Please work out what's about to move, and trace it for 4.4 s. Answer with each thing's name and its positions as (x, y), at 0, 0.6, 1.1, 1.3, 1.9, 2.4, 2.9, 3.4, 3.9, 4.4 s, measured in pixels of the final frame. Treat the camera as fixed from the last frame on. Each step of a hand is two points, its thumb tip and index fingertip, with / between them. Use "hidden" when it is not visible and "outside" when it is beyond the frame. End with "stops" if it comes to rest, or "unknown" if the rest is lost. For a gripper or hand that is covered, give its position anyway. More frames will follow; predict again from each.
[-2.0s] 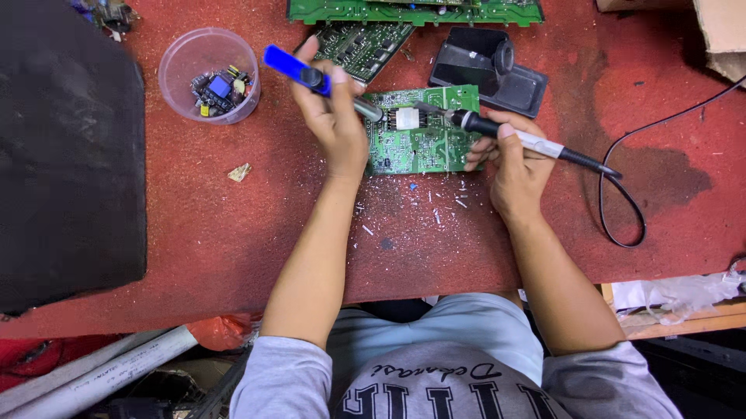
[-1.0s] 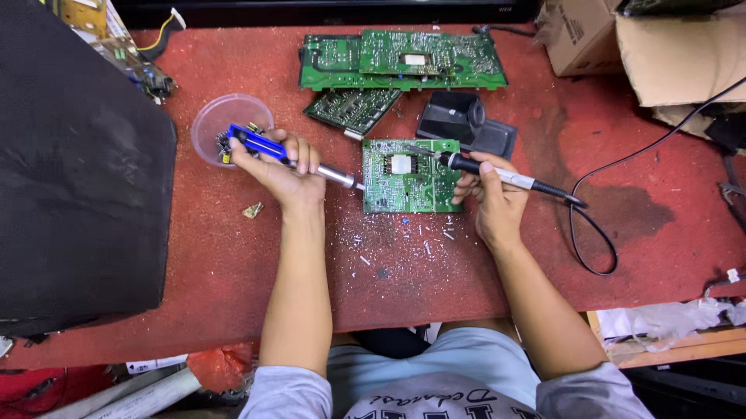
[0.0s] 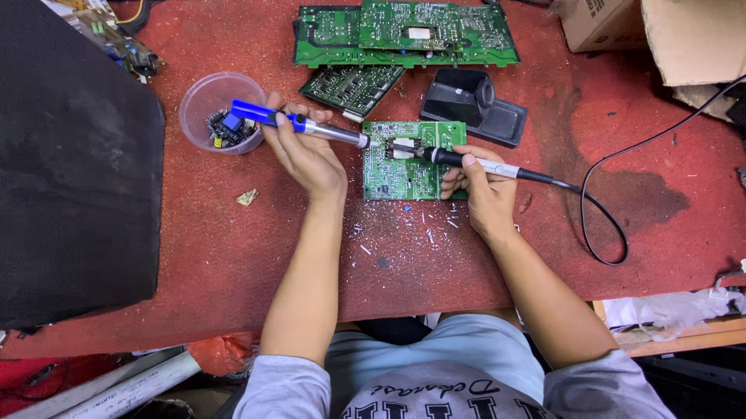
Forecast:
blue and silver desoldering pump: (301, 125) (307, 123) (311, 123) (312, 122) (313, 121) (317, 121) (341, 114) (327, 102) (300, 123) (296, 113)
corded soldering iron: (472, 163) (469, 163) (466, 164) (467, 163) (467, 163) (467, 163) (495, 158) (495, 156) (484, 158) (475, 158)
left hand: (280, 120)/(275, 98) (289, 119)/(283, 97) (292, 119)/(288, 97) (295, 119)/(290, 98) (296, 118)/(291, 96) (301, 119)/(296, 95) (350, 112)/(325, 82) (328, 97)/(317, 68) (263, 100)/(274, 67) (274, 104)/(266, 79)
right hand: (467, 157)/(457, 148) (466, 158)/(454, 149) (462, 158)/(451, 149) (463, 157)/(453, 149) (463, 157)/(452, 149) (463, 158)/(452, 150) (489, 148)/(477, 140) (489, 148)/(476, 140) (480, 151)/(467, 144) (470, 152)/(458, 144)

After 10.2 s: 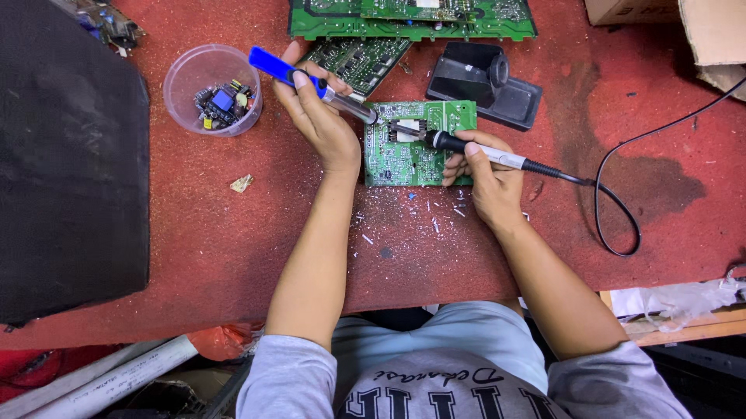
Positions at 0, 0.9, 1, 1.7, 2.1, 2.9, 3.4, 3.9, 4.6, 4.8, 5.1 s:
blue and silver desoldering pump: (315, 86) (315, 86) (315, 86) (313, 86) (312, 86) (314, 86) (314, 87) (314, 86) (322, 86) (330, 83) (360, 75)
corded soldering iron: (474, 149) (477, 148) (477, 148) (478, 147) (476, 148) (465, 159) (469, 158) (472, 155) (483, 150) (493, 147) (503, 144)
left hand: (298, 78)/(294, 51) (298, 78)/(292, 52) (298, 77)/(292, 51) (296, 78)/(289, 51) (295, 78)/(290, 53) (296, 78)/(293, 53) (296, 79)/(293, 54) (296, 79)/(292, 54) (306, 79)/(301, 50) (326, 72)/(317, 46) (371, 70)/(350, 36)
right hand: (470, 145)/(458, 134) (473, 144)/(462, 134) (473, 143)/(461, 133) (473, 141)/(462, 131) (472, 143)/(461, 133) (459, 158)/(450, 142) (464, 155)/(455, 141) (467, 152)/(457, 139) (478, 146)/(469, 134) (487, 141)/(479, 128) (498, 137)/(486, 125)

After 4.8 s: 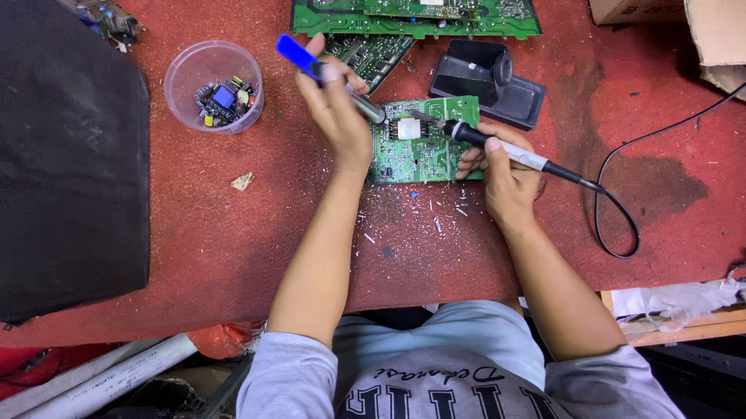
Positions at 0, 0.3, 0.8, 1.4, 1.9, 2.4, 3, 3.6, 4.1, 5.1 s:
blue and silver desoldering pump: (333, 80) (363, 72) (279, 108) (283, 98) (306, 86) (312, 84) stops
corded soldering iron: (497, 145) (506, 143) (501, 144) (487, 145) (485, 145) (482, 147) (470, 156) (472, 154) (473, 154) (478, 150)
left hand: (330, 69)/(320, 43) (375, 67)/(353, 32) (183, 92)/(269, 92) (247, 72)/(229, 42) (282, 78)/(277, 51) (290, 77)/(287, 49) stops
right hand: (491, 139)/(483, 127) (501, 136)/(489, 123) (495, 138)/(484, 125) (481, 139)/(470, 127) (478, 139)/(468, 128) (476, 141)/(465, 129) (464, 154)/(455, 140) (467, 151)/(458, 138) (468, 151)/(459, 137) (471, 146)/(462, 134)

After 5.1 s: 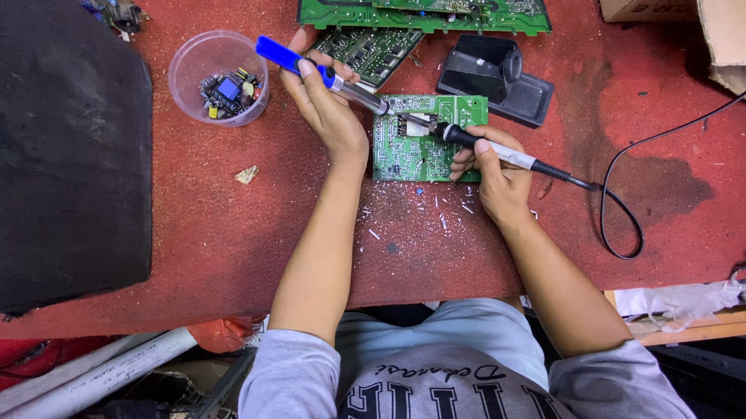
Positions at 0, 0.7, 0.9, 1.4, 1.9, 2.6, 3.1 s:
blue and silver desoldering pump: (324, 76) (349, 64) (375, 55) (318, 60) (306, 79) (359, 123) (358, 123)
corded soldering iron: (486, 147) (510, 139) (514, 139) (516, 141) (504, 141) (534, 136) (540, 136)
left hand: (303, 67)/(300, 41) (348, 57)/(339, 22) (387, 58)/(359, 21) (287, 37)/(277, 6) (261, 38)/outside (395, 112)/(393, 108) (394, 113)/(386, 109)
right hand: (479, 142)/(470, 130) (504, 131)/(492, 119) (509, 131)/(496, 119) (511, 133)/(499, 119) (498, 135)/(486, 123) (529, 127)/(516, 112) (537, 127)/(522, 110)

